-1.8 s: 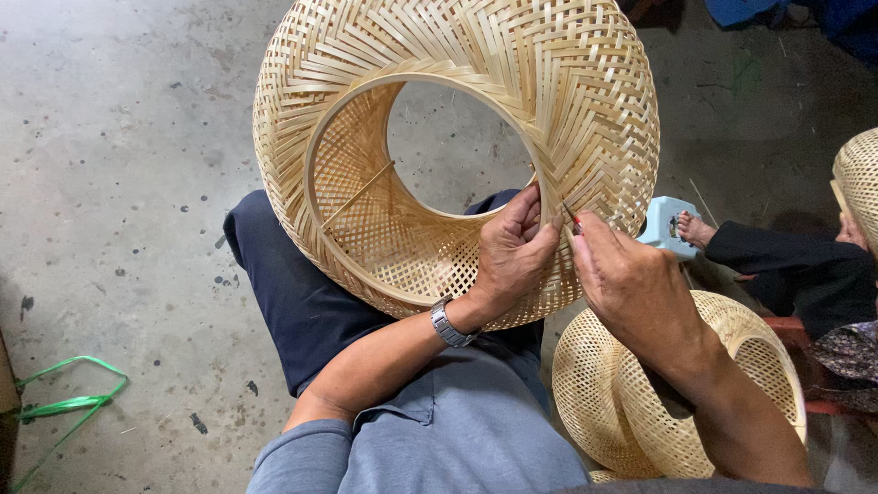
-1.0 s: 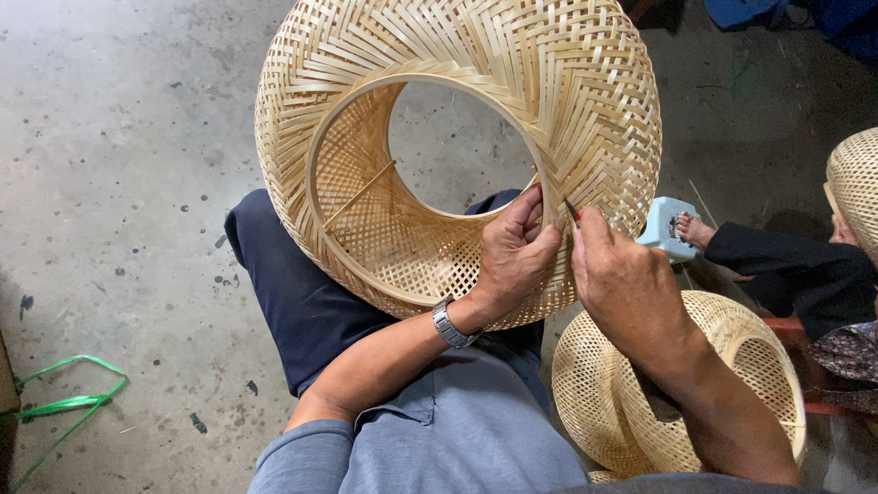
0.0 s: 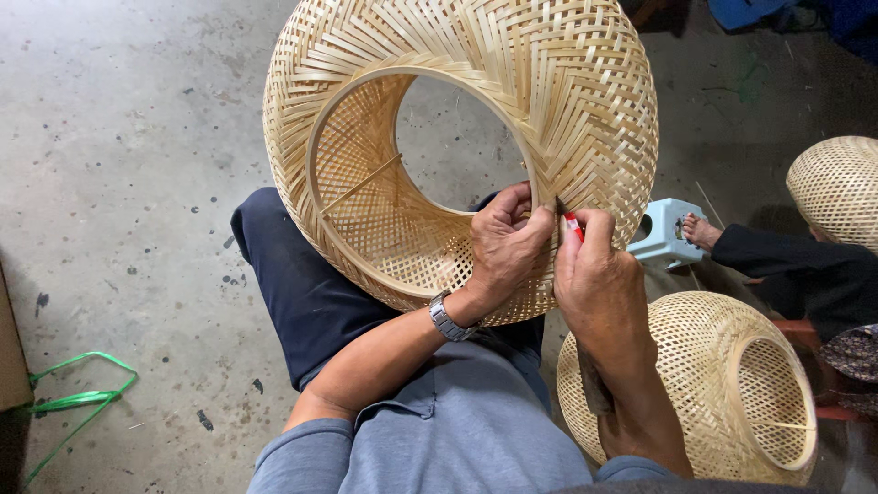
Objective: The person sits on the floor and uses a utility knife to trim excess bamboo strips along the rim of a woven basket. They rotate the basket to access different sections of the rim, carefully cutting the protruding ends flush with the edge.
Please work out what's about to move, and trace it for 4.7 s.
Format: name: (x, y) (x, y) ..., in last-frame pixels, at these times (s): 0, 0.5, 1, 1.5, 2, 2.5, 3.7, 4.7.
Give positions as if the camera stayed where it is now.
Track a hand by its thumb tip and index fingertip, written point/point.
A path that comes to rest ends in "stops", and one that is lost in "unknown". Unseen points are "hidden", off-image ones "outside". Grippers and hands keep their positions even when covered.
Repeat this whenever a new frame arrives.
knife with red wrap and long wooden handle: (573, 226) (577, 229) (575, 191) (576, 189) (565, 189) (565, 187) (584, 211) (588, 199)
left hand: (550, 201)/(549, 185) (535, 193)/(538, 185) (518, 180)/(522, 178) (533, 189)/(538, 182) (535, 190)/(539, 180) (534, 191)/(537, 182) (513, 166)/(522, 152) (487, 153)/(515, 153)
right hand: (563, 228)/(581, 218) (567, 236)/(573, 225) (580, 222)/(580, 170) (592, 207)/(597, 168) (574, 214)/(573, 177) (578, 208)/(585, 188) (575, 226)/(584, 162) (580, 220)/(580, 158)

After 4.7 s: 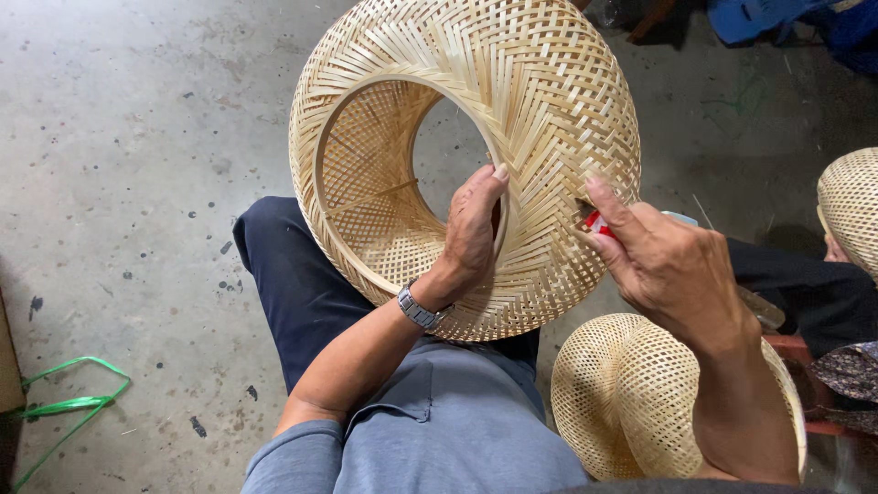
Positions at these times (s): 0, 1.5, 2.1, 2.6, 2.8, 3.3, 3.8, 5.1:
large woven bamboo basket: (465, 158) (475, 170) (482, 170) (463, 155) (457, 160) stops
knife with red wrap and long wooden handle: (599, 225) (681, 140) (663, 151) (595, 215) (558, 226) (534, 228) (580, 202) (564, 211)
left hand: (498, 172)/(526, 173) (512, 192)/(530, 217) (477, 97)/(493, 84) (480, 159)/(492, 130) (481, 165)/(491, 133) (492, 177)/(500, 144) stops
right hand: (590, 244)/(593, 184) (647, 150)/(684, 76) (596, 169)/(626, 99) (586, 218)/(600, 160) (551, 241)/(556, 190) (528, 248)/(530, 180) (572, 186)/(575, 144) (526, 228)/(524, 183)

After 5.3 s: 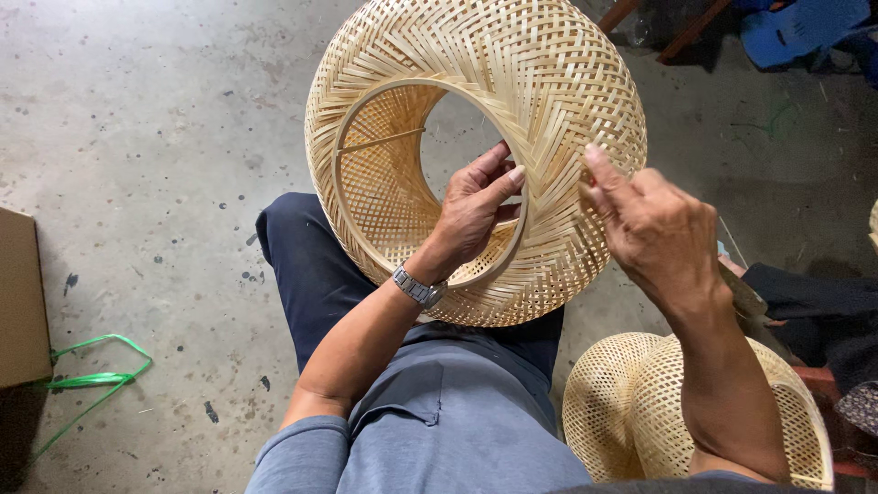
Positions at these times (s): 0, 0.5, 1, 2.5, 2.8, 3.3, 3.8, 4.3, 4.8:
knife with red wrap and long wooden handle: (598, 189) (553, 221) (577, 214) (557, 216) (633, 182) (650, 278) (651, 254) (600, 223) (602, 216)
left hand: (517, 170)/(525, 137) (517, 169)/(526, 137) (517, 166)/(525, 137) (536, 161)/(543, 127) (531, 160)/(542, 130) (515, 119)/(528, 94) (535, 212)/(516, 145) (542, 234)/(526, 169) (542, 234)/(524, 168)
right hand: (585, 200)/(586, 154) (542, 236)/(544, 180) (542, 222)/(545, 181) (541, 219)/(558, 173) (620, 190)/(644, 149) (648, 206)/(660, 190) (637, 258)/(652, 217) (596, 246)/(602, 207) (603, 238)/(609, 199)

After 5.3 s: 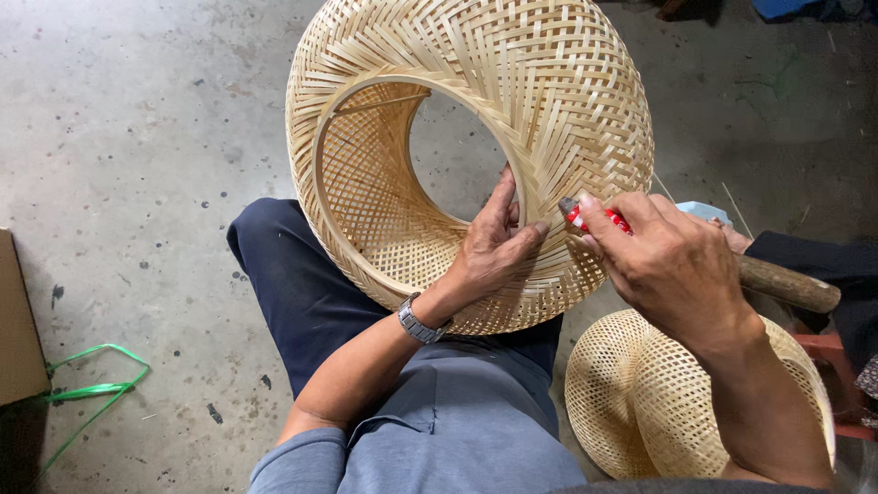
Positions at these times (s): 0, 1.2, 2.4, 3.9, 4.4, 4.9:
left hand: (541, 227)/(520, 155) (527, 212)/(520, 162) (525, 216)/(524, 165) (528, 216)/(511, 189) (532, 220)/(516, 180) (532, 216)/(518, 188)
right hand: (583, 242)/(585, 199) (586, 241)/(571, 206) (585, 236)/(565, 201) (571, 247)/(577, 200) (566, 246)/(564, 201) (555, 255)/(553, 212)

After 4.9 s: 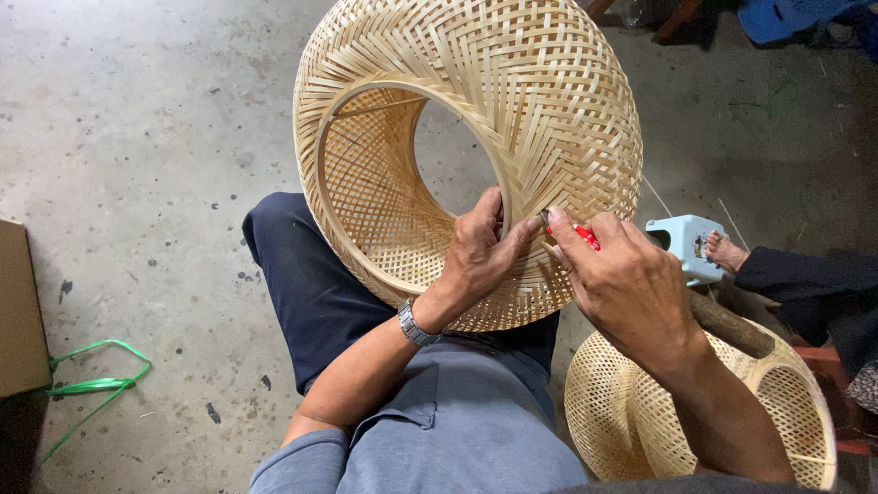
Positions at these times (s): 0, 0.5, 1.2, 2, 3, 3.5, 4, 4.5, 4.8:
large woven bamboo basket: (468, 154) (466, 161) (474, 171) (464, 141) (473, 169) (471, 163) stops
knife with red wrap and long wooden handle: (583, 236) (651, 216) (639, 182) (614, 313) (592, 225) (583, 231) (571, 234) (558, 217) (554, 213)
left hand: (536, 220)/(522, 192) (533, 224)/(520, 209) (479, 164)/(476, 120) (484, 161)/(505, 152) (522, 233)/(531, 210) (523, 231)/(528, 209) (525, 235)/(533, 208) (525, 230)/(533, 213) (521, 229)/(533, 218)
right hand: (557, 258)/(557, 215) (621, 219)/(646, 176) (574, 201)/(624, 125) (603, 265)/(603, 241) (590, 240)/(595, 205) (574, 248)/(580, 220) (560, 254)/(567, 221) (567, 233)/(560, 216) (559, 231)/(557, 219)

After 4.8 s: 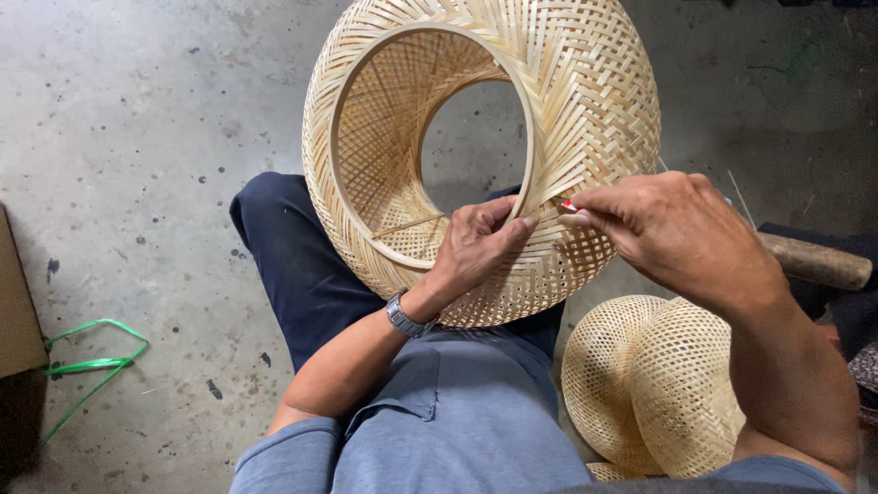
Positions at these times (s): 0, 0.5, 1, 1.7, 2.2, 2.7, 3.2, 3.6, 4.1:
knife with red wrap and long wooden handle: (569, 206) (584, 221) (581, 236) (562, 241) (579, 235) (614, 224) (588, 219) (560, 246) (559, 260)
left hand: (532, 221)/(544, 208) (528, 217)/(535, 217) (524, 218)/(535, 212) (527, 217)/(535, 210) (532, 221)/(536, 206) (529, 222)/(530, 205) (526, 222)/(529, 213) (525, 226)/(523, 218) (509, 245)/(527, 222)
right hand: (574, 226)/(572, 212) (572, 243)/(565, 208) (570, 256)/(561, 219) (570, 250)/(571, 238) (581, 257)/(578, 225) (604, 216)/(596, 187) (596, 199)/(586, 178) (573, 227)/(559, 202) (572, 232)/(554, 212)

